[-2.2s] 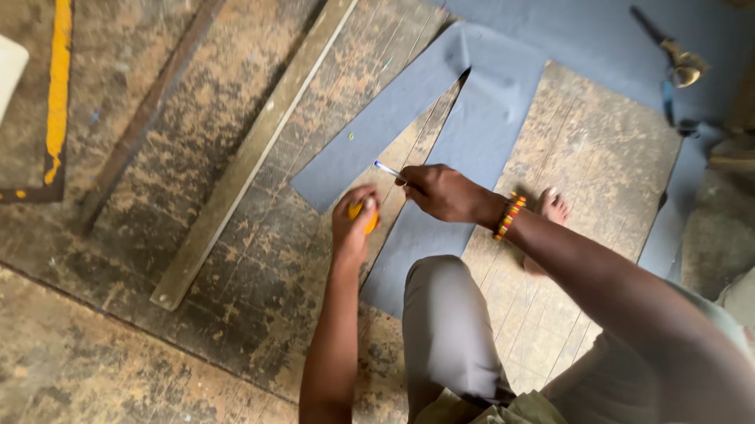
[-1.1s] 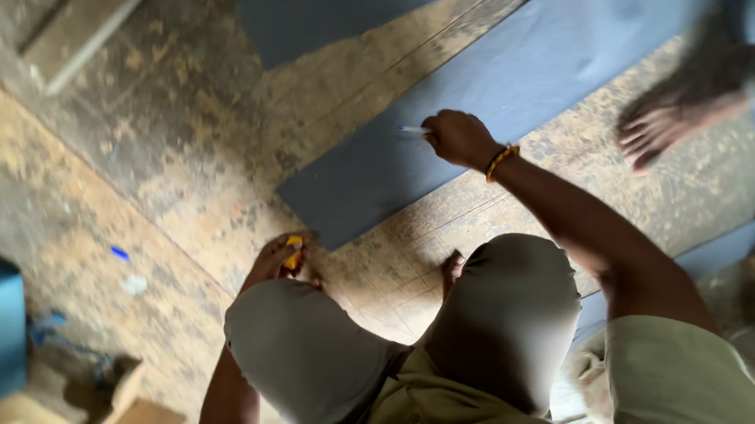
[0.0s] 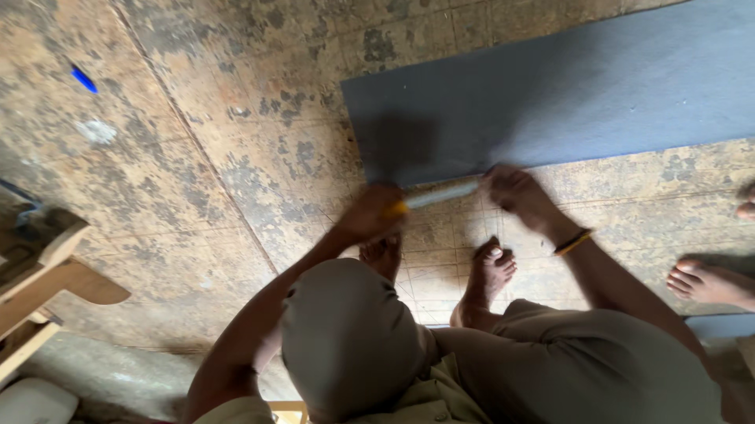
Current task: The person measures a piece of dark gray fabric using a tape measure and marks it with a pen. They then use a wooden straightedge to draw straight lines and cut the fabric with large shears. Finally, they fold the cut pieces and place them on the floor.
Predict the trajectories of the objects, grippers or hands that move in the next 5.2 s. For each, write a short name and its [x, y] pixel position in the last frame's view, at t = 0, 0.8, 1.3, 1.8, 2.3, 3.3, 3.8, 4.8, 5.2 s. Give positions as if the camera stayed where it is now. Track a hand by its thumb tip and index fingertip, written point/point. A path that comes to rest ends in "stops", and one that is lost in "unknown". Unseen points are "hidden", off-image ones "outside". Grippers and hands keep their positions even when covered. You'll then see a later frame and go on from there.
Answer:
yellow tape measure: [395, 210] [339, 172] [340, 171] [340, 172] [340, 170] [344, 168] [340, 170] [346, 178] [346, 178]
left hand: [409, 221]/[404, 205] [348, 168]/[338, 163] [349, 169]/[339, 165] [351, 168]/[340, 165] [351, 166]/[339, 164] [348, 165]/[341, 164] [351, 167]/[339, 165] [353, 176]/[340, 170] [353, 177]/[341, 170]
right hand: [489, 194]/[487, 185] [656, 116]/[671, 115] [691, 120]/[702, 116] [670, 120]/[687, 110] [675, 118]/[691, 110] [681, 117]/[681, 118] [678, 119]/[679, 116] [677, 122]/[672, 135] [683, 122]/[674, 131]

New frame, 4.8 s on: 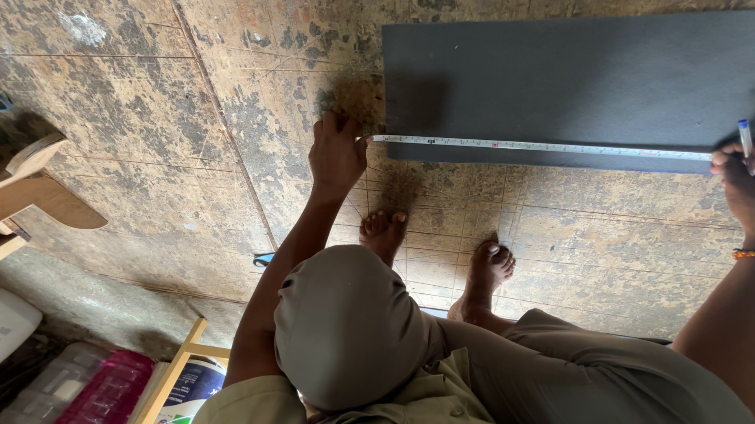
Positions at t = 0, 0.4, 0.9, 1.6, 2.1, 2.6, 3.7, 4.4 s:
yellow tape measure: [360, 140] [360, 139] [360, 143] [347, 142] [342, 140] [342, 141] [355, 143] [351, 146]
blue ballpoint pen: [747, 144] [747, 143] [739, 142] outside [731, 191] [724, 194] [708, 183] [713, 182]
right hand: [721, 147]/[711, 160] [728, 149]/[715, 157] [725, 154]/[714, 157] outside [717, 165]/[716, 159] [715, 170]/[711, 165] [696, 166]/[702, 159] [703, 156]/[715, 153]

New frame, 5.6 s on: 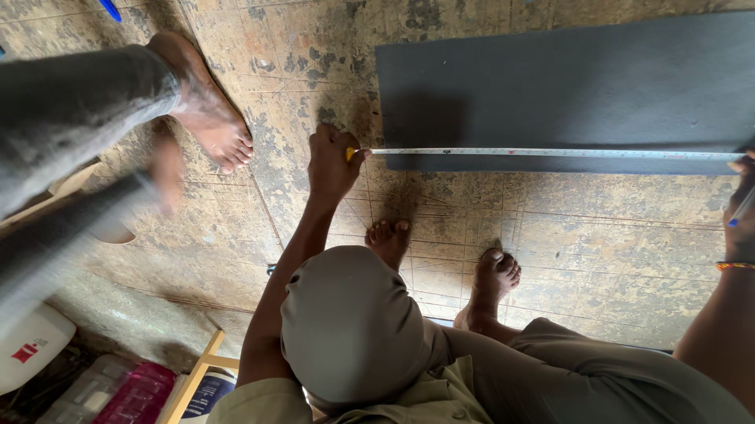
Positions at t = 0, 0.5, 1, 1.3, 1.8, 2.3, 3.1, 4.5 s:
yellow tape measure: [352, 153] [362, 152] [363, 153] [361, 153] [361, 153] [349, 152] [346, 150] [350, 68]
blue ballpoint pen: [743, 205] [748, 217] [748, 214] [751, 204] [747, 199] outside outside outside
left hand: [370, 153]/[356, 149] [379, 150]/[365, 145] [379, 150]/[364, 146] [376, 152]/[364, 148] [375, 151]/[364, 148] [358, 152]/[354, 144] [353, 152]/[349, 147] [364, 70]/[356, 69]
right hand: [745, 160]/[732, 157] [748, 160]/[736, 154] [748, 161]/[740, 154] outside/[752, 149] [753, 163]/[748, 160] outside outside outside

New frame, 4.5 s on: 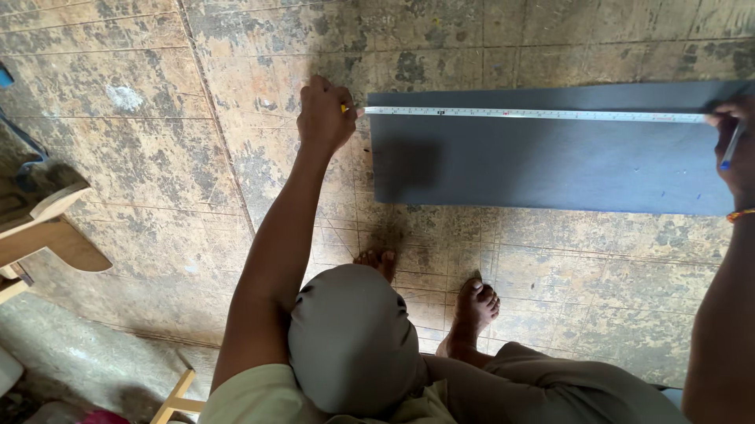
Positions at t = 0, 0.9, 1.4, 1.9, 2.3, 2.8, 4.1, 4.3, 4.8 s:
yellow tape measure: [344, 110] [342, 107] [331, 108] [328, 107] [335, 41] [629, 9] [731, 23] [735, 19] [744, 21]
blue ballpoint pen: [733, 143] outside outside outside [689, 270] [640, 245] [650, 211] [641, 205] [638, 208]
left hand: [358, 112]/[350, 111] [344, 108]/[345, 102] [343, 111]/[337, 108] [342, 111]/[331, 110] [360, 60]/[343, 46] [629, 21]/[638, 1] [705, 23]/[719, 4] [713, 24]/[731, 5] [718, 26]/[736, 3]
right hand: [728, 114]/[719, 116] outside [743, 119]/[746, 114] [740, 126]/[736, 120] [707, 255]/[713, 250] [639, 243]/[661, 237] [654, 202]/[687, 203] [648, 198]/[681, 196] [647, 200]/[676, 202]

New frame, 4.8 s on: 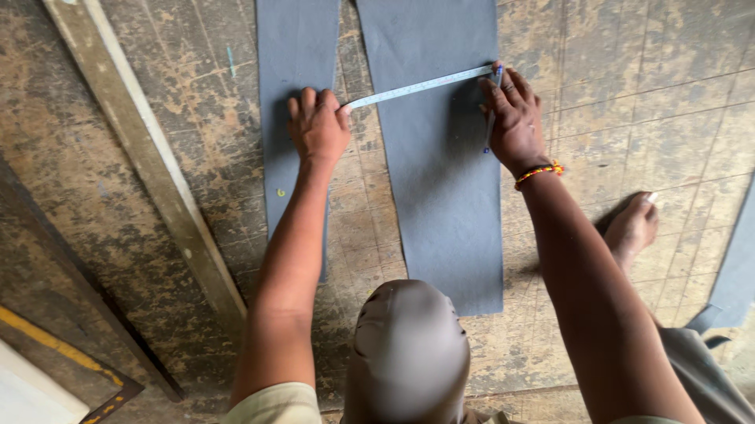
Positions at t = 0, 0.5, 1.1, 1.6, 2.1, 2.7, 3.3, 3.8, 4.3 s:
yellow tape measure: [340, 111] [325, 117] [332, 117] [334, 118] [330, 118] [331, 121] [330, 122] [328, 117] [337, 220]
blue ballpoint pen: [493, 111] [523, 106] [532, 103] [530, 103] [560, 106] [467, 110] [464, 110] [502, 126] [658, 238]
left hand: [345, 111]/[331, 111] [338, 112]/[324, 113] [337, 114]/[326, 113] [338, 114]/[326, 113] [335, 117]/[325, 114] [338, 117]/[326, 114] [336, 118]/[325, 114] [337, 113]/[326, 112] [356, 217]/[341, 216]
right hand: [485, 103]/[484, 79] [526, 96]/[521, 73] [522, 95]/[525, 70] [523, 100]/[522, 71] [545, 79]/[545, 59] [447, 102]/[443, 92] [446, 100]/[442, 92] [485, 106]/[481, 91] [663, 219]/[654, 214]

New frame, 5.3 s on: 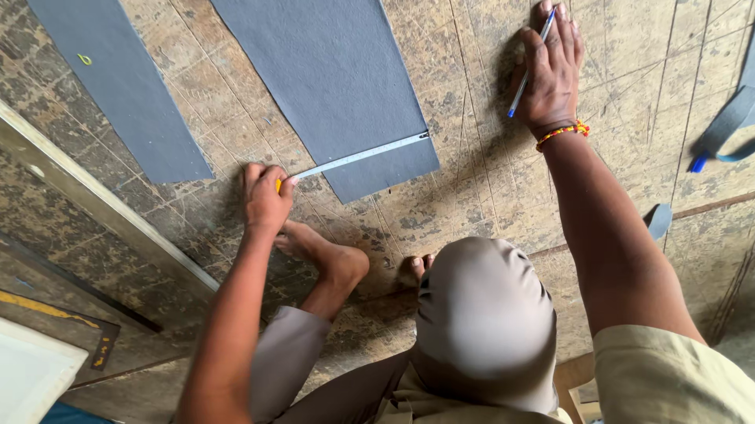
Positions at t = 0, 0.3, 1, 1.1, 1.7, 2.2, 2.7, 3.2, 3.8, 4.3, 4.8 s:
yellow tape measure: [280, 185] [287, 184] [301, 180] [301, 180] [299, 182] [294, 184] [289, 185] [290, 187] [296, 185] stops
blue ballpoint pen: [531, 64] [540, 63] [552, 50] [551, 50] [537, 80] [459, 141] [454, 136] [451, 138] [423, 183] [408, 172] [407, 172]
right hand: [526, 56]/[524, 32] [534, 52]/[535, 29] [543, 51]/[541, 27] [542, 52]/[541, 26] [526, 67]/[517, 49] [441, 124]/[444, 118] [430, 123]/[438, 118] [431, 124]/[436, 120] [401, 166]/[394, 157] [387, 161]/[385, 156] [388, 160]/[386, 156]

